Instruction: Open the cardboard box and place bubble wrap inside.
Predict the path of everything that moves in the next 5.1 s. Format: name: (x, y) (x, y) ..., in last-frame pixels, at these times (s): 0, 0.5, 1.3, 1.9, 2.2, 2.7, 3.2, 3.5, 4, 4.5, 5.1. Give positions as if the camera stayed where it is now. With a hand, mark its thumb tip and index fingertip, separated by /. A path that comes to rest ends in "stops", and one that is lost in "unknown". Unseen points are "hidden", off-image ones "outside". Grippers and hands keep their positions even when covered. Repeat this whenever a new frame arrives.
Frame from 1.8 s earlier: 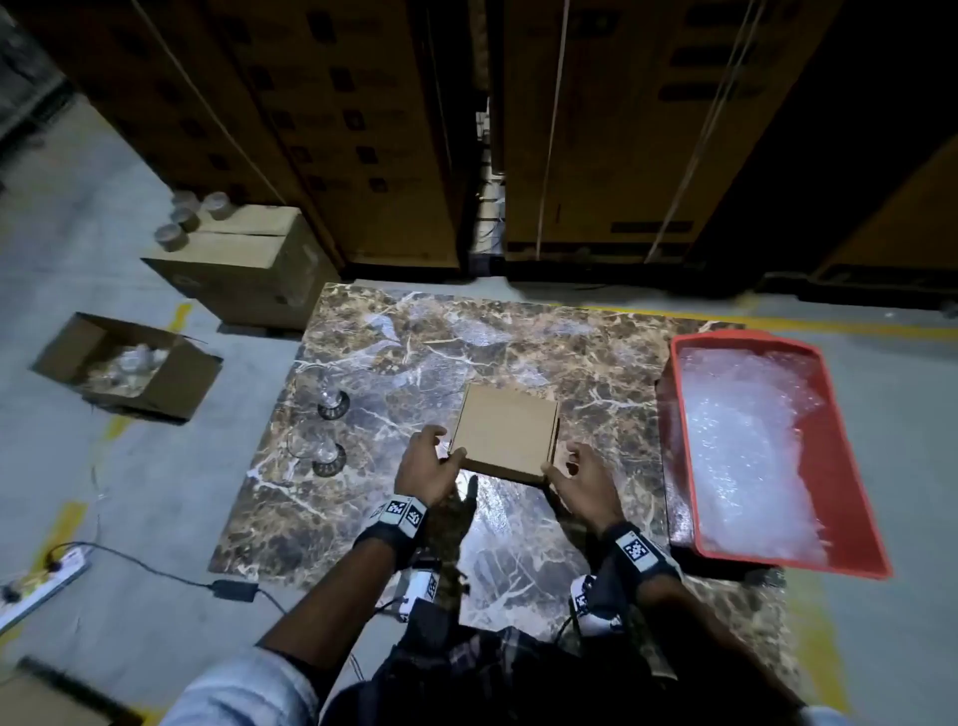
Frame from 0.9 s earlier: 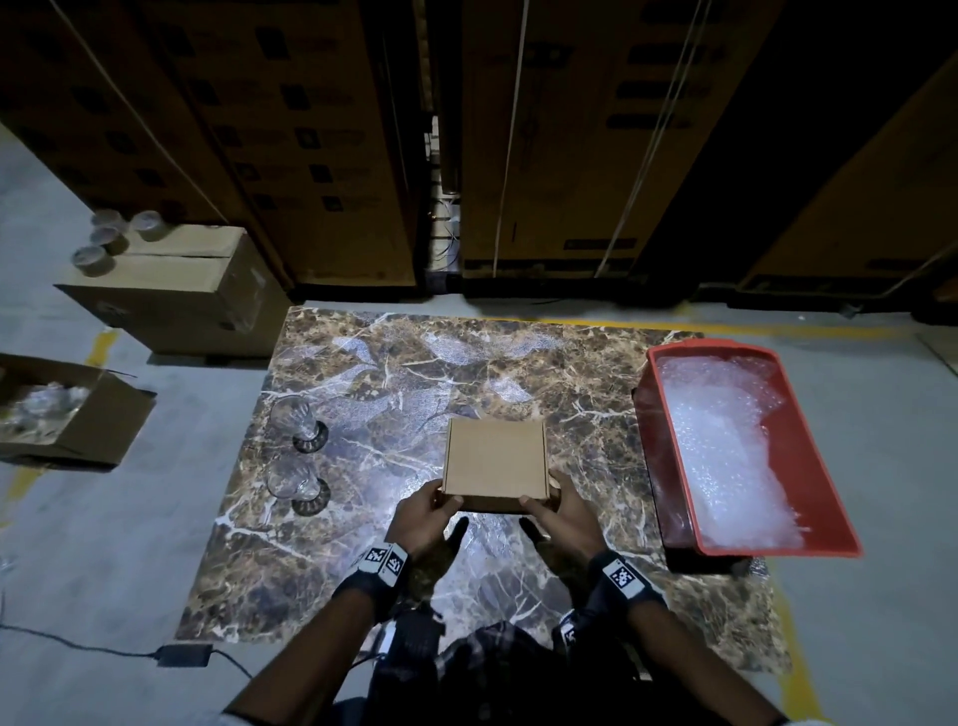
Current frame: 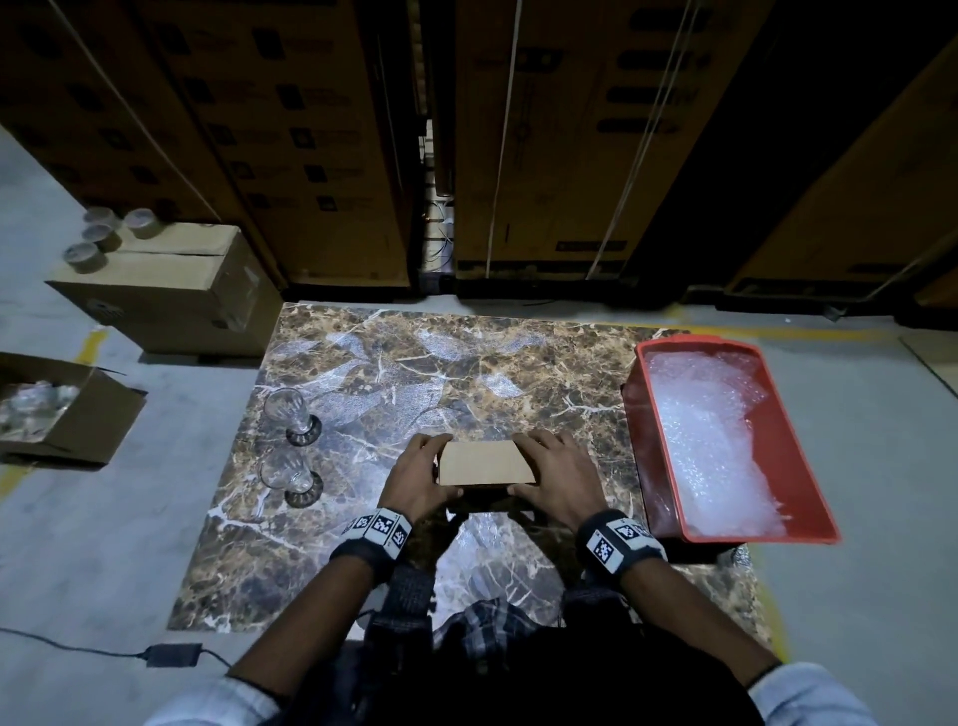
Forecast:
small brown cardboard box: (485, 472) (494, 473) (494, 462) (490, 499) (490, 509) (485, 479) (482, 470) (489, 443) (494, 422) (490, 427) (491, 432)
left hand: (460, 493)/(450, 437) (461, 495)/(452, 441) (456, 495)/(448, 440) (446, 512)/(437, 485) (431, 559)/(446, 536) (421, 541)/(432, 493) (438, 540)/(439, 492) (444, 530)/(444, 487) (450, 511)/(448, 491) (454, 522)/(458, 501) (450, 524)/(454, 502)
right hand: (508, 485)/(517, 427) (520, 490)/(534, 437) (534, 417)/(553, 444) (537, 477)/(530, 476) (536, 535)/(531, 544) (525, 506)/(522, 518) (524, 444)/(523, 443) (534, 379)/(537, 396) (537, 337)/(571, 324) (505, 446)/(513, 403) (502, 446)/(513, 416)

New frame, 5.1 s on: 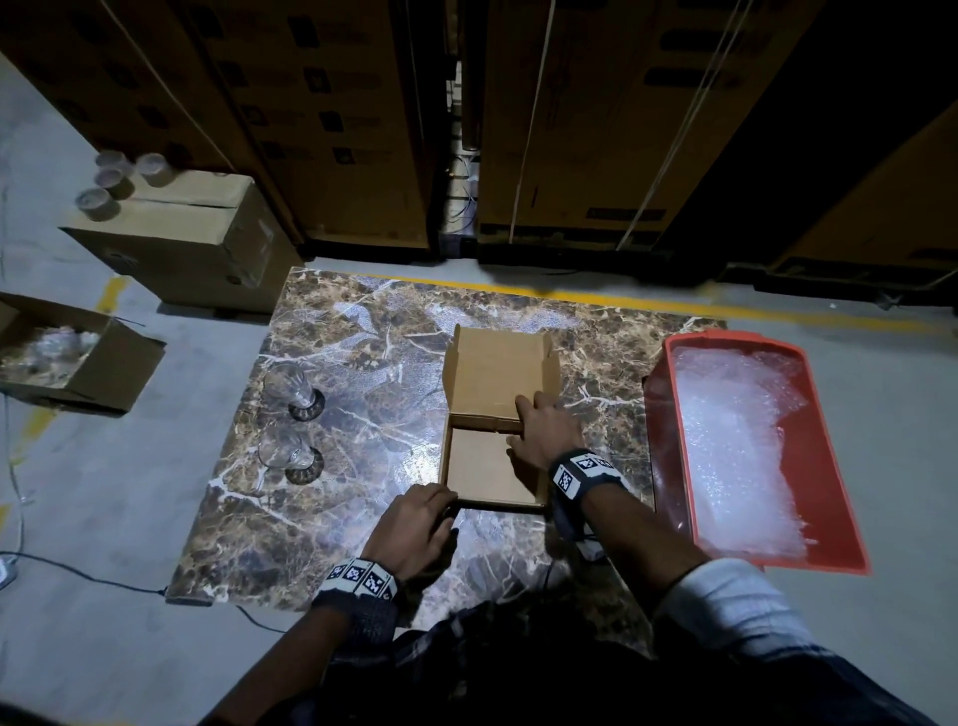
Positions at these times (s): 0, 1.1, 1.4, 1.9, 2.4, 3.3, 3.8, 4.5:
bubble wrap sheet: hidden hidden hidden hidden hidden (752, 430) (762, 384) (531, 473)
left hand: (449, 518)/(455, 495) (532, 513)/(539, 514) (535, 518)/(544, 519) (549, 503)/(560, 505) (541, 509)/(549, 512) (544, 504)/(551, 507) (587, 462)/(586, 442) (474, 431)/(477, 431)
right hand: (509, 438)/(523, 407) (769, 419)/(785, 409) (766, 409)/(773, 392) (767, 398)/(771, 394) (747, 424)/(779, 409) (813, 402)/(809, 405) (860, 374)/(868, 380) (605, 427)/(599, 434)

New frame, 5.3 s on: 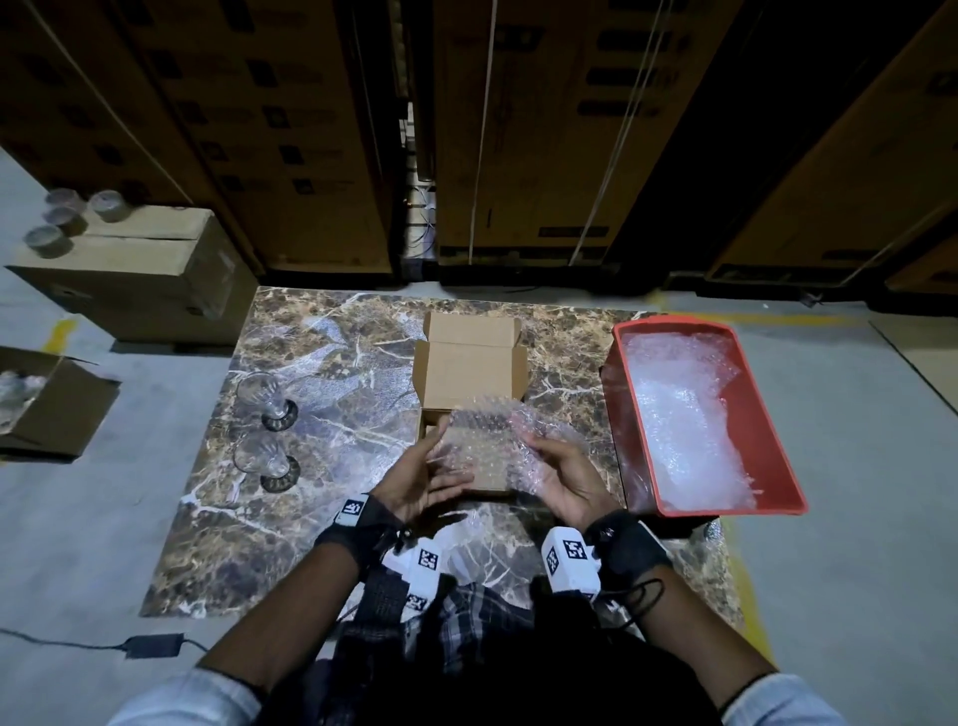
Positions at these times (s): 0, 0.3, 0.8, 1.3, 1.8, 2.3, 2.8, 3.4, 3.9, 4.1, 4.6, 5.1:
bubble wrap sheet: (500, 445) (498, 462) (487, 496) (482, 471) (480, 450) (479, 448) (495, 445) (480, 460) (470, 457) (466, 455) (474, 441) (471, 448)
left hand: (450, 417)/(459, 443) (443, 418)/(451, 436) (459, 469)/(447, 449) (446, 453)/(445, 434) (427, 427)/(431, 427) (440, 420)/(445, 403) (454, 431)/(454, 430) (459, 463)/(429, 432) (441, 456)/(415, 439) (439, 455)/(416, 436) (436, 445)/(428, 414) (444, 470)/(456, 441)
right hand: (515, 444)/(506, 429) (530, 461)/(533, 439) (529, 486)/(528, 459) (521, 463)/(529, 449) (550, 436)/(529, 440) (542, 419)/(532, 421) (532, 425)/(547, 386) (516, 456)/(531, 456) (508, 463)/(516, 455) (507, 457)/(522, 449) (516, 445)/(527, 433) (487, 451)/(500, 436)

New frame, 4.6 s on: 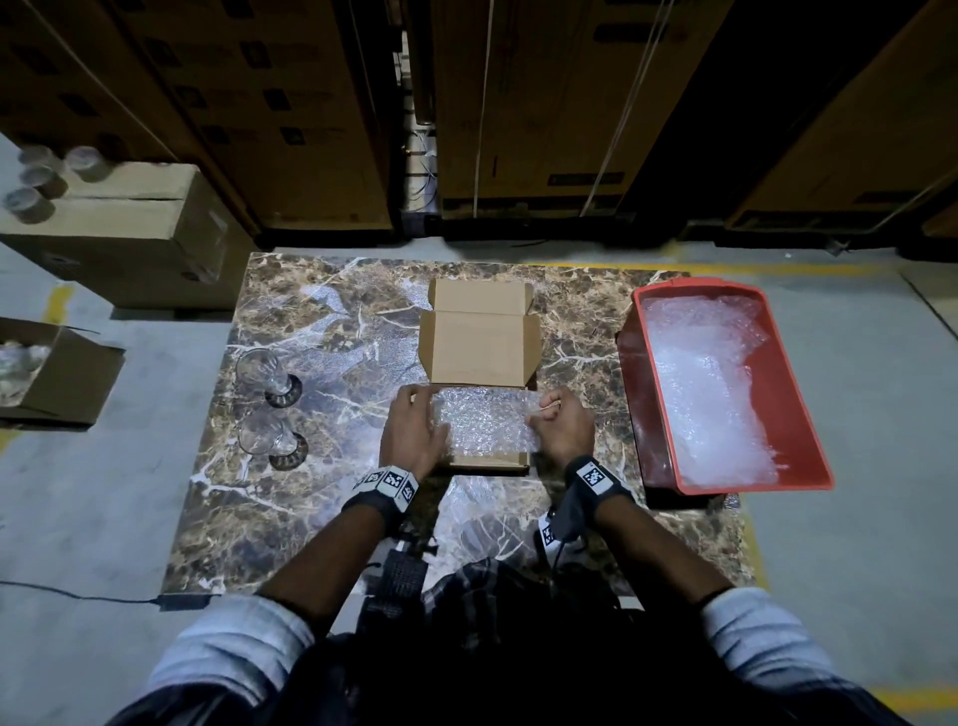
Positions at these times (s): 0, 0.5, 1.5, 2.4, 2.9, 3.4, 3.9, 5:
bubble wrap sheet: hidden hidden hidden hidden hidden hidden (697, 386) (576, 399)
left hand: (446, 423)/(436, 390) (455, 447)/(466, 416) (452, 442)/(437, 427) (456, 443)/(437, 429) (478, 434)/(456, 438) (523, 436)/(511, 438) (530, 442)/(520, 444) (532, 383)/(532, 409)
right hand: (529, 421)/(540, 409) (498, 427)/(512, 412) (511, 440)/(520, 438) (515, 449)/(533, 446) (528, 400)/(528, 400) (709, 404)/(723, 410) (695, 399)/(717, 401) (611, 385)/(610, 362)

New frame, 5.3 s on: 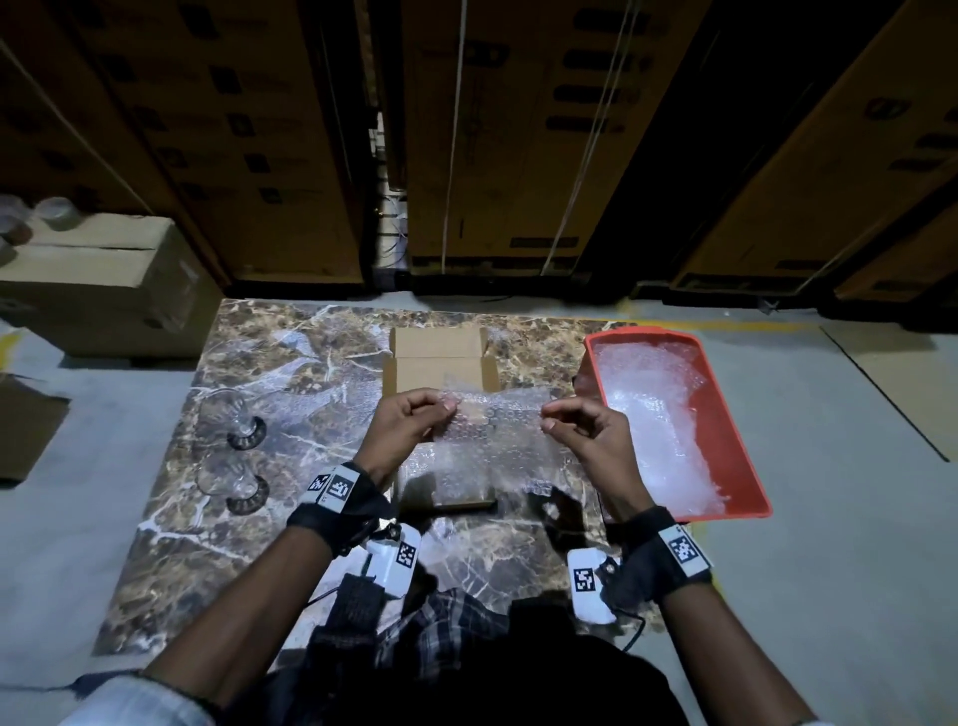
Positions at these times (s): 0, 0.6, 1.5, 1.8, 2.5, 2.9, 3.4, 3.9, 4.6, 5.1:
bubble wrap sheet: (494, 446) (463, 458) (479, 447) (469, 458) (450, 465) (450, 460) (443, 461) (445, 462) stops
left hand: (452, 408)/(455, 408) (428, 446)/(430, 426) (450, 443)/(417, 446) (445, 458)/(417, 430) (434, 477)/(419, 474) (424, 470)/(405, 450) (413, 468)/(393, 435) (417, 485)/(414, 462) (410, 476)/(410, 448) (418, 468)/(408, 460)
right hand: (546, 426)/(546, 413) (503, 453)/(504, 421) (514, 413)/(518, 410) (497, 483)/(503, 423) (481, 490)/(495, 468) (479, 453)/(496, 459) (472, 467)/(487, 474) (471, 455)/(481, 443) (484, 472)/(469, 438) (488, 474)/(465, 435)

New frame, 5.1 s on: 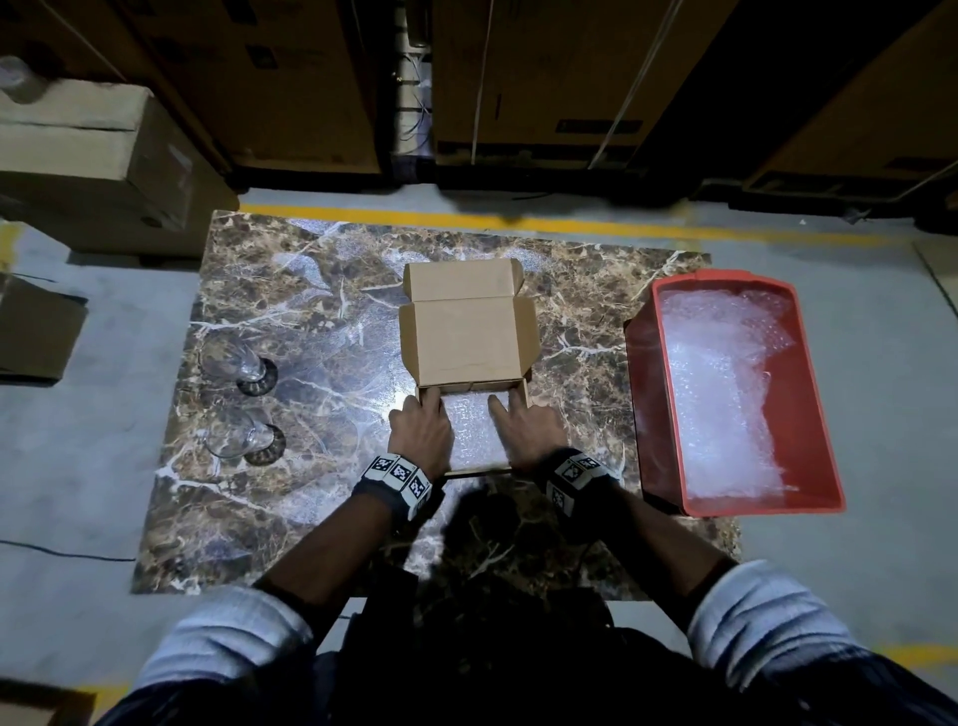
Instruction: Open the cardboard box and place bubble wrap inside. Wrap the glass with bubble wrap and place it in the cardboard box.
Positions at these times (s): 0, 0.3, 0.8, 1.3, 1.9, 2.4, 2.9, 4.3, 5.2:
clear drinking glass: (247, 437) (247, 437) (247, 437) (247, 437) (238, 430) (268, 450) (518, 436) (596, 429) (547, 375)
bubble wrap sheet: hidden hidden hidden hidden hidden hidden hidden (720, 378) (802, 344)
left hand: (444, 428)/(433, 417) (445, 428)/(431, 421) (450, 430)/(428, 428) (418, 443)/(409, 429) (271, 451)/(194, 424) (283, 445)/(236, 436) (532, 424)/(542, 416) (637, 403)/(632, 400) (558, 356)/(587, 354)
right hand: (521, 438)/(497, 392) (524, 434)/(513, 416) (520, 441)/(507, 411) (496, 457)/(509, 432) (418, 498)/(435, 462) (451, 492)/(461, 465) (671, 376)/(677, 391) (720, 363)/(738, 360) (844, 365)/(828, 318)

